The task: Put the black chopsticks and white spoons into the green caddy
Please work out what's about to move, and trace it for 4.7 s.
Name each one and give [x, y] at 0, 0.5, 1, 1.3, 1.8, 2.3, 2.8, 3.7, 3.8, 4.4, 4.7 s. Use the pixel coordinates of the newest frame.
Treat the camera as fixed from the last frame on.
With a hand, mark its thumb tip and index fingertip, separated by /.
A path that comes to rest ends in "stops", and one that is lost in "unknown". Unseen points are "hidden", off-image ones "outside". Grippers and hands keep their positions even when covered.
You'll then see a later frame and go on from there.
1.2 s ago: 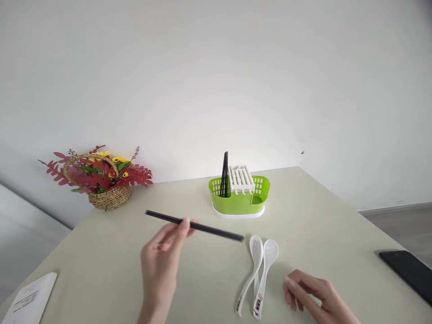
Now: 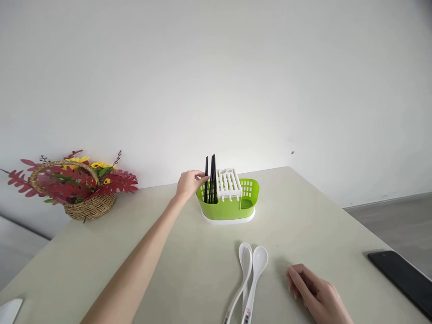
white spoon: [245, 280] [245, 280] [245, 280] [237, 297] [221, 279] [174, 190] [195, 187] [195, 195] stops
left hand: [212, 177]/[207, 178] [186, 196]/[186, 198] [255, 268]/[247, 266] [251, 265]/[246, 275] [227, 245]/[223, 257] [170, 175]/[166, 184] [194, 183]/[189, 176] [197, 190]/[196, 187] [195, 190]/[195, 186] [236, 231]/[241, 224] [260, 262]/[260, 251]

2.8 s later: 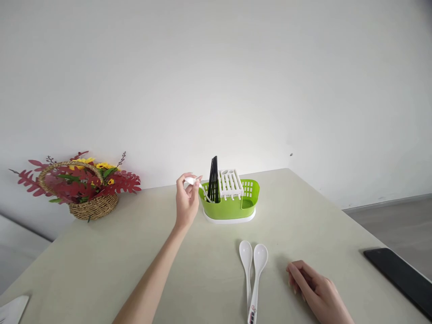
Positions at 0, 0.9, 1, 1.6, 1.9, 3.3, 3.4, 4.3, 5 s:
white spoon: [257, 281] [257, 281] [257, 281] [257, 281] [257, 281] [196, 219] [177, 210] [207, 181] [207, 198]
left hand: [198, 182]/[193, 176] [200, 190]/[199, 187] [199, 189]/[198, 186] [238, 228]/[242, 221] [261, 258]/[261, 248] [172, 197]/[176, 197] [155, 186]/[158, 186] [199, 166]/[203, 162] [201, 198]/[211, 197]

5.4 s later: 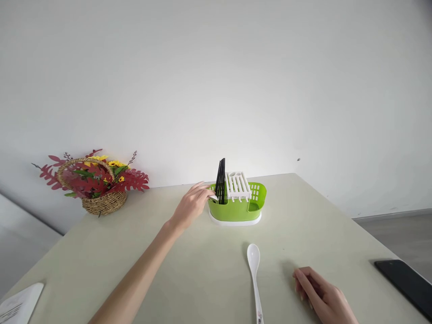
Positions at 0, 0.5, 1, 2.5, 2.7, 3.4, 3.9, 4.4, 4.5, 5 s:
white spoon: [213, 197] [211, 199] [269, 185] stops
white spoon: [255, 282] [255, 282] [255, 282] [208, 194] [211, 191] [221, 199] [220, 202] [281, 188] stops
left hand: [209, 197]/[216, 197] [203, 199]/[217, 197] [241, 238]/[246, 229] [205, 185]/[204, 184] [209, 183]/[209, 182] [223, 199]/[226, 199] [224, 203]/[226, 201] [186, 218]/[185, 214] [180, 222]/[180, 221] [179, 227]/[181, 229]
right hand: [295, 275]/[298, 291] [294, 275]/[298, 291] [295, 276]/[297, 290] [295, 275]/[298, 291] [297, 273]/[299, 291] [295, 274]/[298, 290] [297, 273]/[298, 291] [290, 268]/[288, 274] [282, 258]/[278, 247] [252, 217]/[253, 214]

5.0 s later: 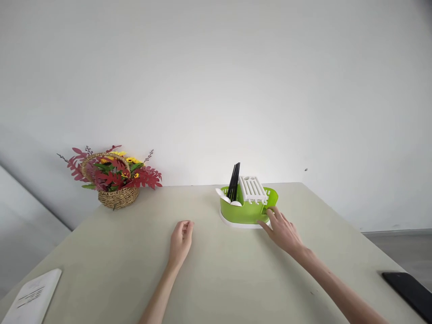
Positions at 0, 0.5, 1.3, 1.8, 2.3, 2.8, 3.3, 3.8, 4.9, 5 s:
green caddy: [248, 206] [266, 203] [294, 198] stops
left hand: [192, 223]/[193, 226] [194, 224]/[195, 228] [194, 227]/[195, 231] [198, 227]/[198, 232] [206, 233]/[206, 237] [210, 237]/[211, 241] stops
right hand: [262, 219]/[263, 217] [281, 215]/[283, 214] [308, 212]/[317, 200] [259, 230]/[257, 230] [254, 229]/[252, 233] stops

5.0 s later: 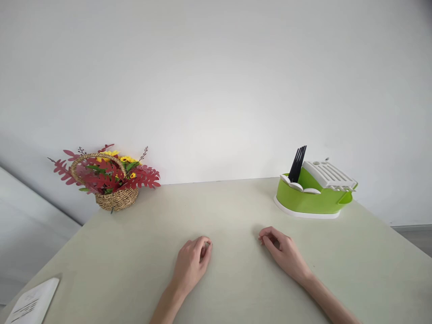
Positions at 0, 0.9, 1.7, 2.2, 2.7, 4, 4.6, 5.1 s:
green caddy: [313, 195] [313, 195] [296, 198] [257, 209] [246, 216] [250, 215] stops
bundle of black chopsticks: [297, 167] [297, 167] [297, 167] [297, 167] [297, 167] [239, 198] hidden [128, 310]
left hand: [210, 246]/[211, 250] [209, 247]/[211, 250] [208, 246]/[210, 249] [208, 246]/[211, 249] [209, 246]/[211, 248] [236, 166]/[234, 174] [108, 115]/[134, 134] [161, 203]/[157, 216]

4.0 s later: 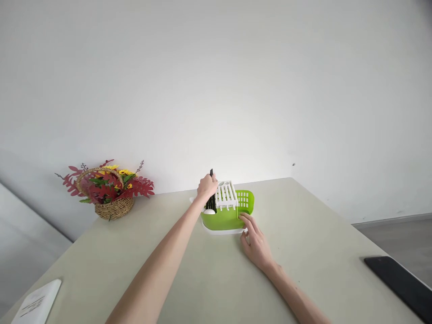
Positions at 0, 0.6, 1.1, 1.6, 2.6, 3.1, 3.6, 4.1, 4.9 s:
bundle of black chopsticks: [211, 193] [159, 168] [140, 251] [132, 272] [124, 274] stops
white spoon: [209, 212] [209, 212] [209, 212] [209, 212] [209, 212] [209, 212] [209, 212] [207, 210] [206, 202]
left hand: [216, 173]/[216, 180] [125, 143]/[140, 153] [156, 205]/[153, 216] [153, 229]/[153, 234] [130, 227]/[132, 227] [166, 204]/[163, 201] [212, 214]/[207, 196] [214, 212]/[211, 208] [213, 202]/[210, 204]

